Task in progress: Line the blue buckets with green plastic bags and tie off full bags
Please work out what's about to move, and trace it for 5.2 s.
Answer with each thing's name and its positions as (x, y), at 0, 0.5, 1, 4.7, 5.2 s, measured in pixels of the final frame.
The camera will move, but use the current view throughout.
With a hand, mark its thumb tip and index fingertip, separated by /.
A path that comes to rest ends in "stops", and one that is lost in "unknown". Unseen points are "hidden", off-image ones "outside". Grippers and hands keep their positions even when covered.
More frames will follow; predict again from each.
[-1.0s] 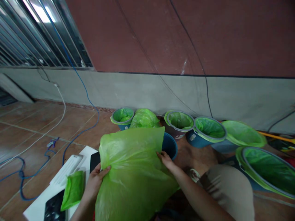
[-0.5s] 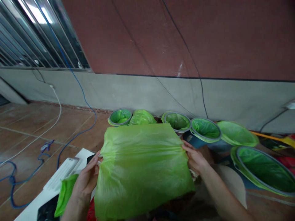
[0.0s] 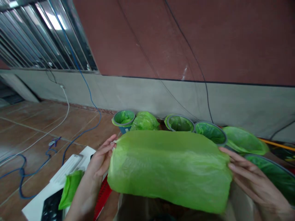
green plastic bin liner: (170, 167) (166, 181) (171, 183) (168, 151) (163, 151)
left hand: (115, 145)/(116, 136) (111, 158)/(111, 146) (125, 153)/(125, 148) (167, 135)/(168, 134) (161, 147)/(157, 143)

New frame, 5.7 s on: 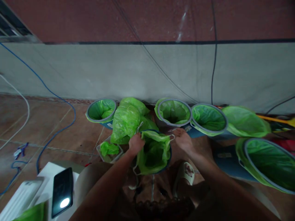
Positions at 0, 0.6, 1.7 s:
left hand: (141, 140)/(141, 138) (133, 134)/(133, 133) (155, 141)/(156, 139)
right hand: (177, 134)/(176, 127) (172, 137)/(171, 137) (161, 143)/(158, 137)

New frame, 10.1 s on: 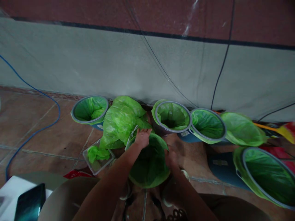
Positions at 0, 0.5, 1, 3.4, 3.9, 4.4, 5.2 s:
green plastic bin liner: (148, 161) (153, 161) (152, 161) (155, 159) stops
blue bucket: (148, 161) (153, 161) (152, 161) (155, 160) stops
left hand: (148, 139)/(152, 131) (144, 128)/(144, 131) (147, 136)/(149, 137) (155, 144)/(154, 146) (158, 143)/(157, 145) (158, 147)/(155, 147) (150, 137)/(150, 134)
right hand: (167, 150)/(166, 146) (177, 145)/(178, 144) unknown

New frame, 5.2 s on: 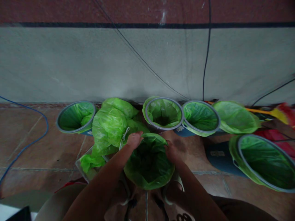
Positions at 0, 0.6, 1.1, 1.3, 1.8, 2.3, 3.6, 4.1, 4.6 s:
green plastic bin liner: (149, 161) (150, 163) (153, 162) (154, 163) (156, 164) (157, 165) (151, 163) stops
blue bucket: (149, 162) (150, 164) (153, 162) (154, 163) (156, 165) (157, 165) (151, 164) stops
grey bucket rim ring: (164, 114) (164, 114) (164, 114) (164, 114) (164, 114) (164, 114) (164, 114) (166, 113) (151, 160)
left hand: (142, 139)/(143, 135) (151, 133)/(151, 135) (145, 140)/(146, 128) (147, 140)/(145, 127) (151, 135)/(150, 137) (147, 141)/(149, 135) (147, 140)/(148, 128) (131, 132)/(131, 129) (128, 146)/(131, 144)
right hand: (166, 146)/(164, 143) (156, 133)/(156, 135) (166, 142)/(165, 140) (173, 151)/(175, 147) (161, 135)/(159, 134) (163, 140)/(161, 136) (168, 133)/(170, 134) (176, 122)/(177, 130) (175, 160)/(177, 165)

